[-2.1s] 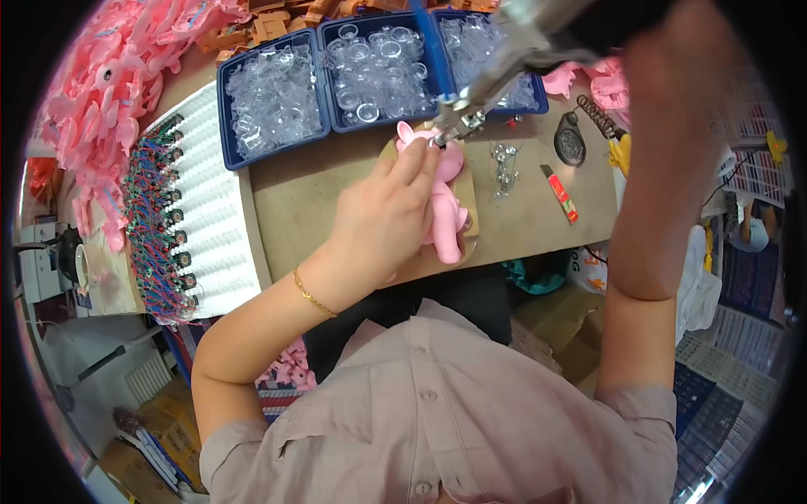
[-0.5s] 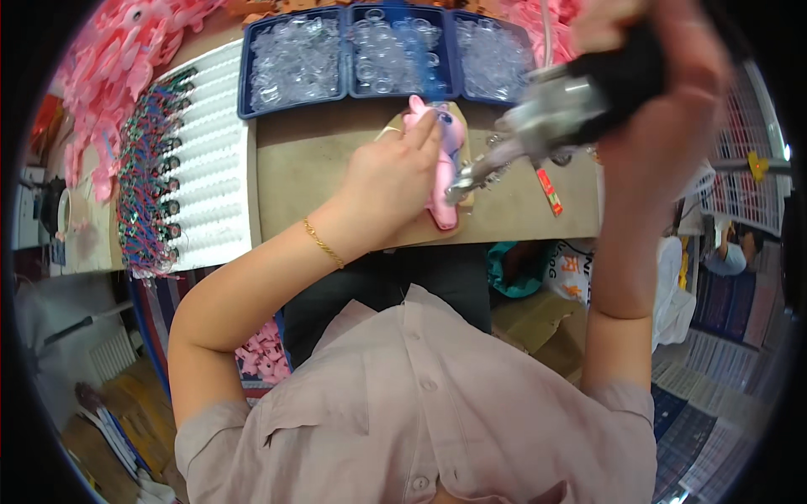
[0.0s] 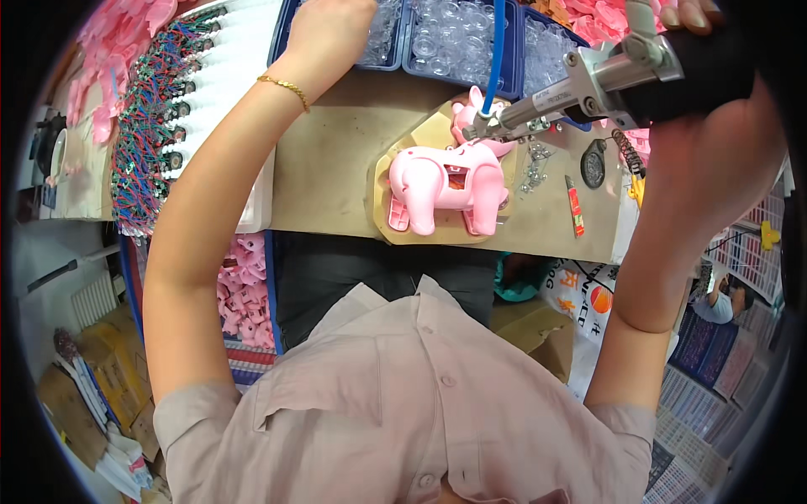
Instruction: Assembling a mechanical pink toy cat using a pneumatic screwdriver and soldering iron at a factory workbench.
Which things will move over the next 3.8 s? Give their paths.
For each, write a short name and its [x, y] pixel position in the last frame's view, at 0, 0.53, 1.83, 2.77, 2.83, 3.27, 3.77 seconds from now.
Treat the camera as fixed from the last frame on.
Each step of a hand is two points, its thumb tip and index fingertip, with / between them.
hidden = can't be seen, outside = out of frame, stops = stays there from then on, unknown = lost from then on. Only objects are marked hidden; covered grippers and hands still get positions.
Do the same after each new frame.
pneumatic screwdriver: [630, 78] [660, 63] [638, 109] hidden hidden hidden hidden
assembled pink toy cat: [451, 176] [451, 176] [451, 176] [451, 176] [451, 176] [451, 176] [461, 161]
small clear plastic piece: hidden hidden hidden [417, 158] [403, 151] [475, 193] hidden
left hand: [358, 20]/[353, 25] outside [418, 287]/[414, 281] [388, 173]/[398, 158] [395, 161]/[404, 150] [458, 206]/[464, 192] [425, 199]/[443, 157]

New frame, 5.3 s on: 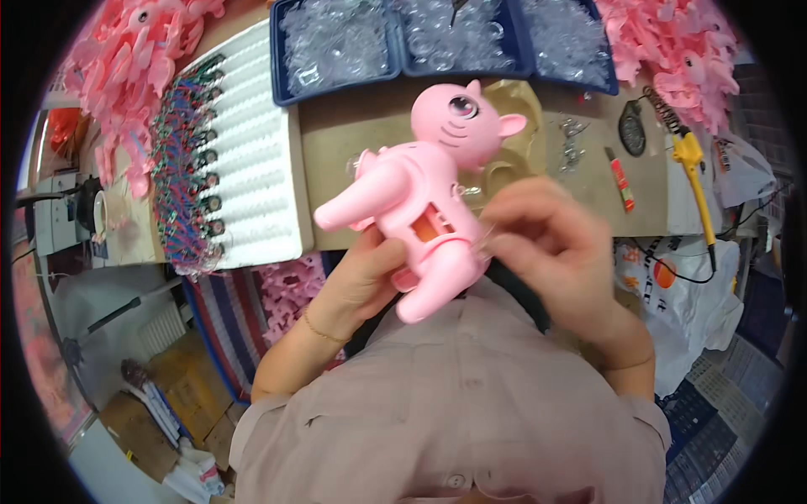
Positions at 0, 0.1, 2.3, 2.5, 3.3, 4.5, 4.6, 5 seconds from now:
assembled pink toy cat: [416, 195] [417, 200] [331, 284] [278, 319] hidden hidden hidden hidden
small clear plastic piece: [483, 246] [457, 247] hidden hidden hidden hidden hidden hidden
pink toy half shell: hidden hidden hidden hidden outside [485, 166] stops
orange gearbox: hidden hidden hidden hidden hidden [445, 226] [455, 205] [453, 204]
left hand: [399, 248]/[417, 210] [412, 250]/[423, 207] [272, 274]/[312, 262] [258, 322]/[265, 321] outside [419, 190]/[476, 213] [403, 168]/[455, 177] [440, 179]/[445, 181]
right hand: [505, 221]/[496, 191] [468, 261]/[464, 234] [461, 237]/[441, 186] [519, 171]/[513, 154] outside [499, 194]/[469, 151] [499, 185]/[476, 154] [497, 231]/[500, 205]

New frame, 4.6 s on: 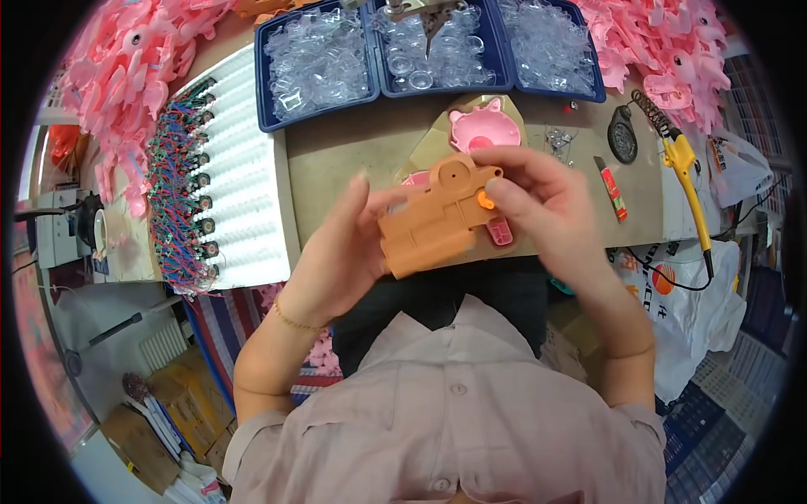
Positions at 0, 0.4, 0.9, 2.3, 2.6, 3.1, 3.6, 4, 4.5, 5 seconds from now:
orange gearbox: [439, 218] [437, 217] [460, 210] [464, 197] [464, 197] [464, 197] [464, 197] hidden hidden hidden
wire harness with LEDs and speaker: hidden hidden hidden [187, 99] [152, 111] [404, 204] [425, 192] [414, 213] [406, 214] [393, 179]
left hand: [384, 182]/[441, 189] [422, 193]/[431, 193] [444, 246]/[446, 193] [179, 105]/[168, 101] [124, 111]/[131, 95] [369, 236]/[364, 197] [408, 230]/[415, 197] [383, 212]/[387, 194] [379, 214]/[391, 195] [384, 197]/[392, 173]
right hand: [484, 196]/[461, 163] [484, 243]/[485, 217] [499, 231]/[509, 172] [581, 172]/[567, 160] [562, 192]/[546, 180] [426, 122]/[417, 94] [433, 204]/[440, 198] [426, 205]/[434, 206] [415, 197]/[412, 196] [411, 177]/[406, 168]

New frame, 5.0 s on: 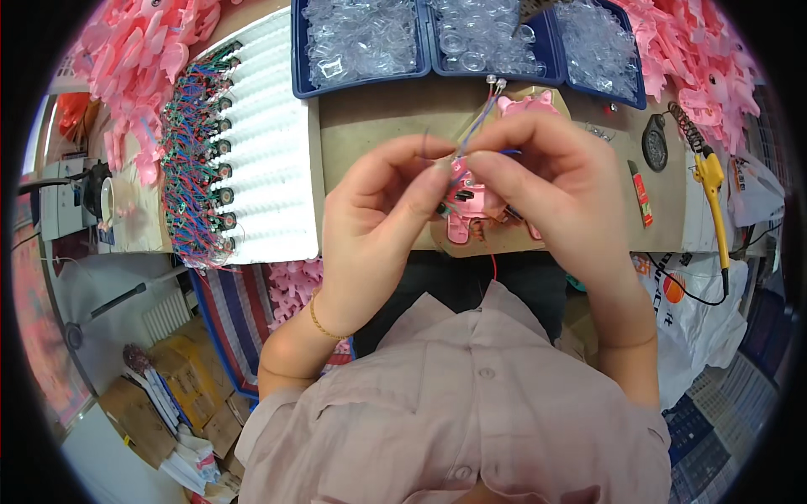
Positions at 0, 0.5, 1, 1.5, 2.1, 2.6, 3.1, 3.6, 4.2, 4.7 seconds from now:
orange gearbox: hidden [517, 196] [528, 172] stops
wire harness with LEDs and speaker: [456, 164] [417, 169] [442, 191] [440, 217] [488, 184] [449, 201] [445, 194] stops
yellow soldering iron: [709, 173] [709, 173] [709, 173] [709, 173] [709, 173] [714, 256] [652, 289] [581, 306] [570, 296] [590, 307]
left hand: [446, 181]/[453, 156] [391, 173]/[407, 159] [440, 206]/[445, 188] [435, 253]/[424, 263] [485, 190]/[488, 171] [474, 242]/[489, 231] [487, 229]/[489, 219] [485, 223]/[483, 215] stops
right hand: [478, 164]/[472, 154] [524, 195]/[520, 161] [469, 203]/[460, 193] [450, 201]/[442, 184] [705, 207]/[714, 195] [722, 278]/[734, 256] [655, 336]/[690, 286] [571, 350]/[607, 322] [565, 337]/[589, 302] [607, 346]/[585, 293]

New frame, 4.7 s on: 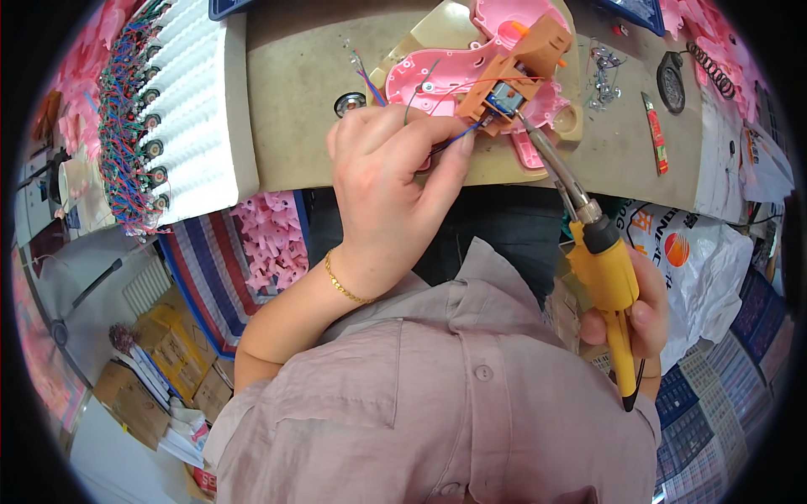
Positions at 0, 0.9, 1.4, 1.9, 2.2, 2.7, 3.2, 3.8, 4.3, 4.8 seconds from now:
wire harness with LEDs and speaker: [390, 105] [411, 88] [407, 88] [403, 87] [403, 123] [391, 97] [383, 97] stops
yellow soldering iron: [604, 270] [643, 231] [609, 239] [684, 220] [692, 218] [644, 248] [615, 255] [610, 261] [608, 255] [654, 238]
right hand: [620, 322]/[592, 248] [622, 319]/[677, 237] [618, 294]/[602, 217] [652, 311]/[711, 244] [688, 280]/[710, 231] [610, 318]/[682, 262] [619, 308]/[611, 222] [581, 323]/[636, 276] [571, 324]/[639, 284] [619, 312]/[684, 264]

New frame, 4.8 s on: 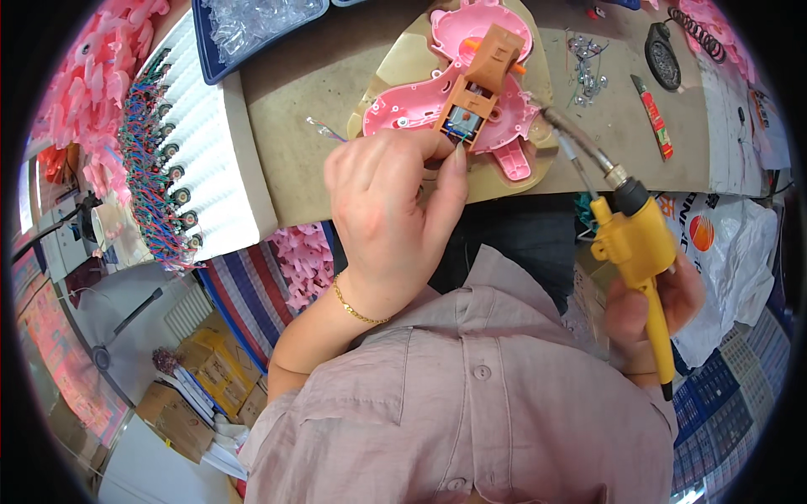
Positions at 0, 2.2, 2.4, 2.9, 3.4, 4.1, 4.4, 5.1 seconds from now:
orange gearbox: [479, 88] [430, 93] [430, 94] [446, 81] [421, 123] [409, 62] [503, 122] [475, 144]
wire harness with LEDs and speaker: [353, 141] [424, 124] [423, 127] [440, 115] [396, 121] [330, 135] [378, 113] [393, 95]
yellow soldering iron: [636, 239] [603, 224] [593, 231] [628, 228] hidden [736, 93] stops
left hand: [453, 160]/[443, 155] [458, 129]/[440, 126] [461, 132]/[443, 128] [475, 119]/[457, 116] [361, 108]/[360, 100] [318, 122]/[304, 119] [370, 149]/[367, 109] [393, 157]/[376, 143]
right hand: [618, 315]/[685, 259] [611, 292]/[622, 198] [607, 295]/[601, 205] [611, 294]/[621, 205] unknown

